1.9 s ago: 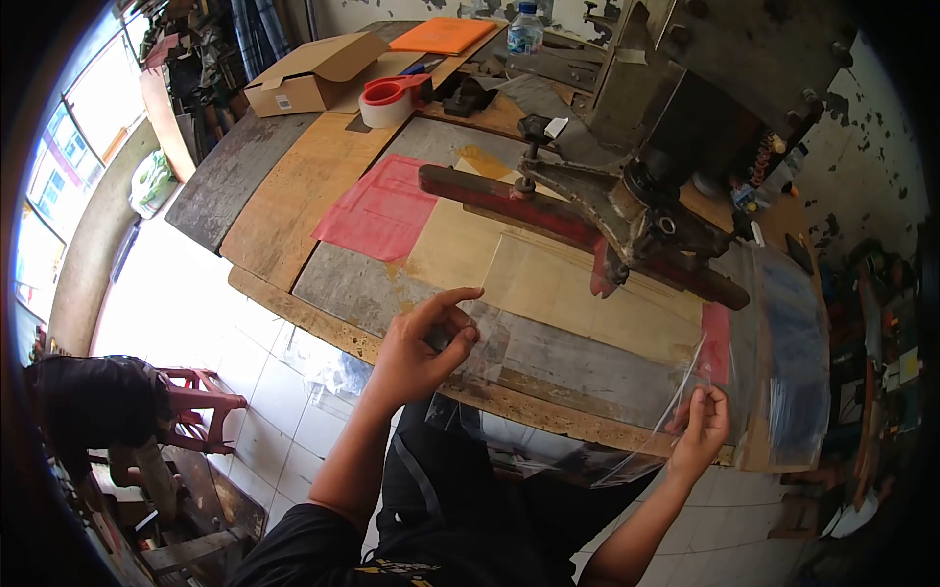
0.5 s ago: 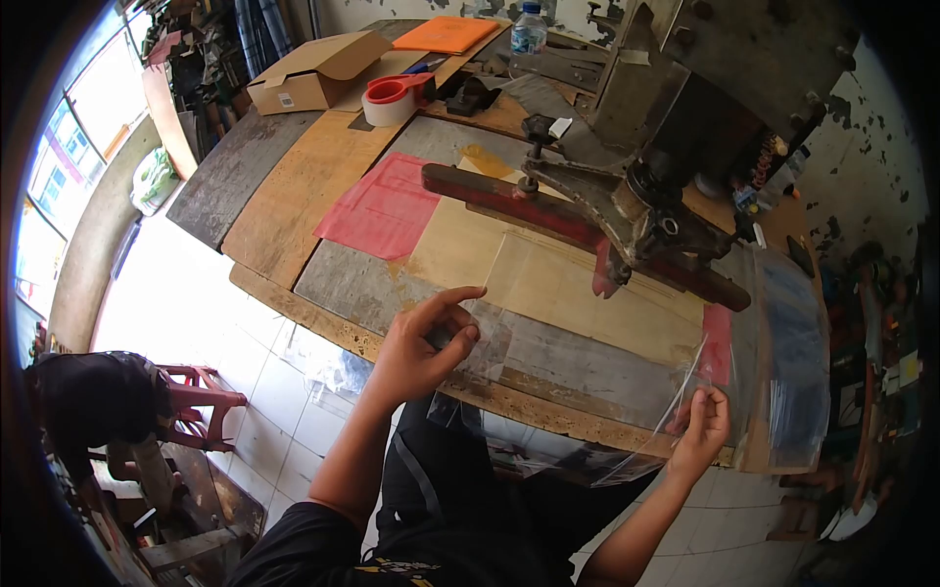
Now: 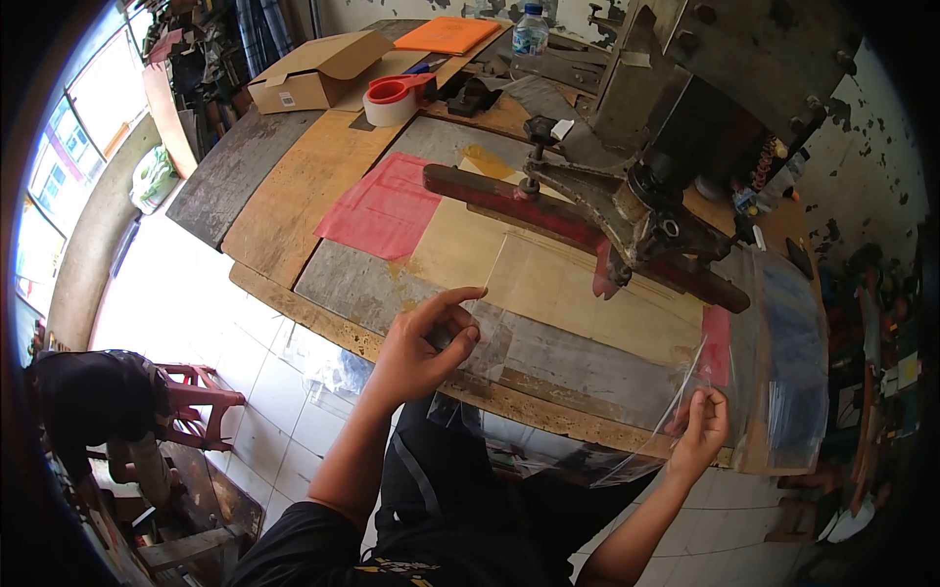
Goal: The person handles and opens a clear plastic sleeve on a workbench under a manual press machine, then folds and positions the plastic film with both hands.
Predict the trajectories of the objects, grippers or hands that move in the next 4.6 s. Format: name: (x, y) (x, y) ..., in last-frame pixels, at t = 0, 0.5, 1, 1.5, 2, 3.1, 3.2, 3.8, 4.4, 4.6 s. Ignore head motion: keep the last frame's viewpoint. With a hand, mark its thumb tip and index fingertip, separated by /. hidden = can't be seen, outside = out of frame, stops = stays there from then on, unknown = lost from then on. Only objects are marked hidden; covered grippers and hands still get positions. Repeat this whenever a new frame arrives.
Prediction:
clear plastic sleeve: (579, 360) (580, 359) (587, 362) (586, 363) (585, 363) (585, 363) (585, 363) (582, 379) (576, 395) (575, 396)
left hand: (474, 332)/(479, 293) (473, 332)/(478, 294) (457, 340)/(479, 296) (460, 354)/(485, 299) (462, 354)/(484, 301) (463, 352)/(482, 309) (467, 351)/(481, 312) (475, 356)/(480, 338) (478, 354)/(481, 341) (477, 363)/(485, 337)
right hand: (701, 393)/(698, 391) (701, 392)/(698, 391) (709, 392)/(705, 392) (709, 391)/(706, 389) (708, 392)/(705, 389) (706, 392)/(704, 389) (706, 392)/(703, 389) (706, 396)/(703, 394) (711, 409)/(691, 400) (707, 407)/(692, 400)

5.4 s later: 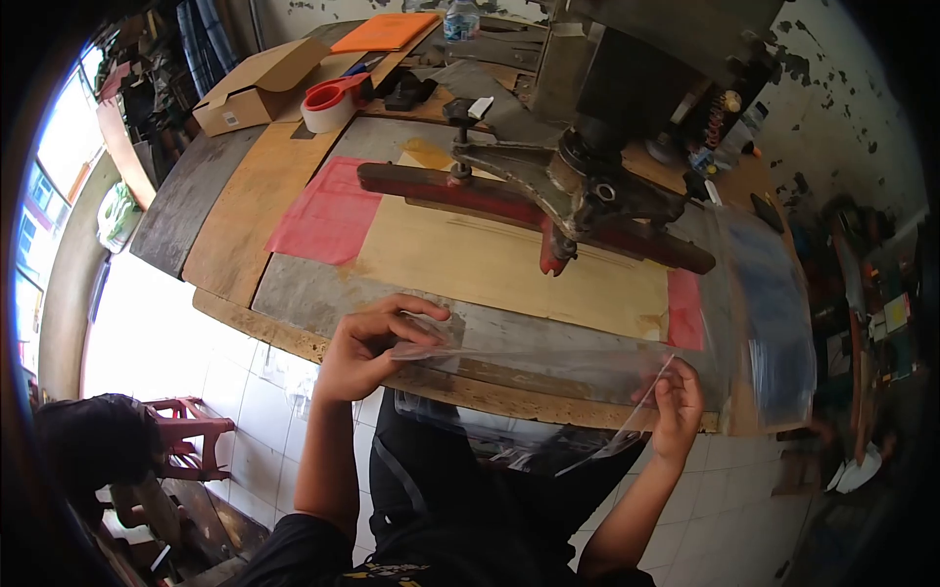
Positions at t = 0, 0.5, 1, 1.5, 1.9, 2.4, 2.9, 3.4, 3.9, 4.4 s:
clear plastic sleeve: (529, 396) (540, 413) (543, 415) (532, 410) (545, 397) (548, 393) (565, 407) (562, 405) (550, 398) (544, 399)
left hand: (422, 353)/(432, 346) (420, 386)/(425, 371) (412, 384)/(416, 374) (402, 367)/(432, 359) (420, 357)/(445, 357) (418, 353)/(443, 349) (446, 375)/(465, 371) (442, 362)/(454, 357) (435, 356)/(433, 323) (424, 335)/(429, 326)
right hand: (664, 381)/(669, 354) (684, 410)/(671, 397) (681, 400)/(676, 400) (675, 383)/(667, 387) (676, 373)/(668, 379) (682, 368)/(674, 364) (704, 369)/(694, 368) (705, 374)/(696, 373) (700, 376)/(698, 362) (682, 371)/(684, 356)

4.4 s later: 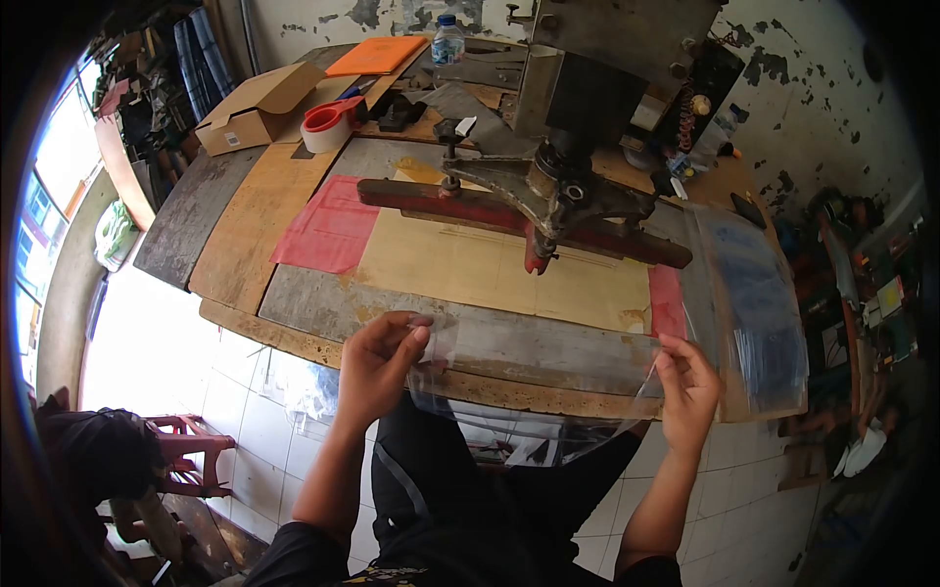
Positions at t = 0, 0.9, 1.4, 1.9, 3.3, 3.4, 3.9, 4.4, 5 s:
clear plastic sleeve: (533, 383) (510, 372) (506, 371) (508, 372) (519, 372) stops
left hand: (421, 328)/(425, 321) (418, 296)/(416, 292) (408, 292)/(406, 286) (405, 294)/(404, 291) (430, 310)/(426, 299) (431, 308)/(427, 298) (431, 317)/(432, 298) stops
right hand: (663, 354)/(663, 340) (624, 365)/(638, 328) (620, 376)/(622, 368) (635, 368)/(632, 370) (632, 348)/(649, 331) stops

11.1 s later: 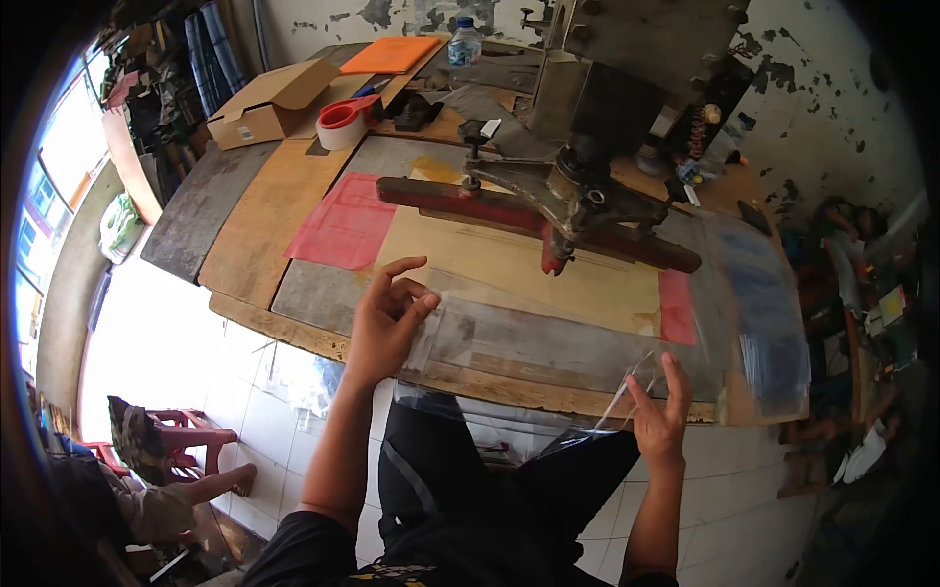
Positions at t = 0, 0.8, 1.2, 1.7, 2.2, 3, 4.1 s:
clear plastic sleeve: (521, 376) (689, 493) (676, 478) (619, 473) (552, 473) (497, 467) (563, 460)
left hand: (437, 299)/(421, 260) (554, 507)/(581, 465) (581, 470)/(590, 429) (532, 467)/(550, 418) (473, 419)/(457, 439) (510, 445)/(532, 453) (551, 467)/(564, 414)
right hand: (639, 392)/(629, 377) (779, 457)/(793, 443) (763, 477)/(776, 457) (707, 488)/(723, 463) (660, 486)/(683, 464) (526, 526)/(558, 467) (591, 454)/(601, 440)

